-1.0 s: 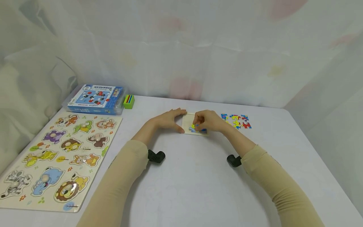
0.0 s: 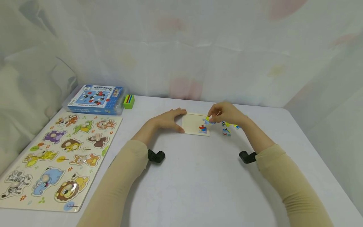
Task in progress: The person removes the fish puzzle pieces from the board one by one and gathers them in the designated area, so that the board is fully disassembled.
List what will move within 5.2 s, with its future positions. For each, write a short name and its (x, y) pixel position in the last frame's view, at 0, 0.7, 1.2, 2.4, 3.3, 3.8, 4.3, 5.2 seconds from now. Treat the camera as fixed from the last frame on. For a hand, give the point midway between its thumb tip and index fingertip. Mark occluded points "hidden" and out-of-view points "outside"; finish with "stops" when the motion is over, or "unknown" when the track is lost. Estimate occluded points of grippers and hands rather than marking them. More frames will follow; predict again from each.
yellow and blue puzzle piece: (207, 121) (231, 123) (238, 129) (239, 132) stops
right hand: (206, 119) (229, 121) (236, 128) (234, 132) (230, 125) (211, 125) (199, 127) (197, 130)

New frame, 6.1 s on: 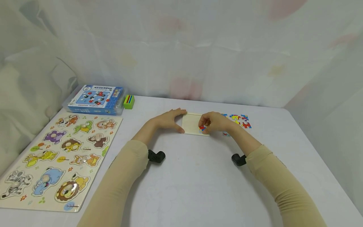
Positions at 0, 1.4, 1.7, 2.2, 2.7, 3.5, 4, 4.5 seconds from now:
red and blue puzzle piece: (203, 129) (205, 127) (213, 124) (231, 123) (244, 125) (251, 131) stops
right hand: (198, 131) (201, 125) (209, 123) (227, 122) (241, 125) (248, 130) stops

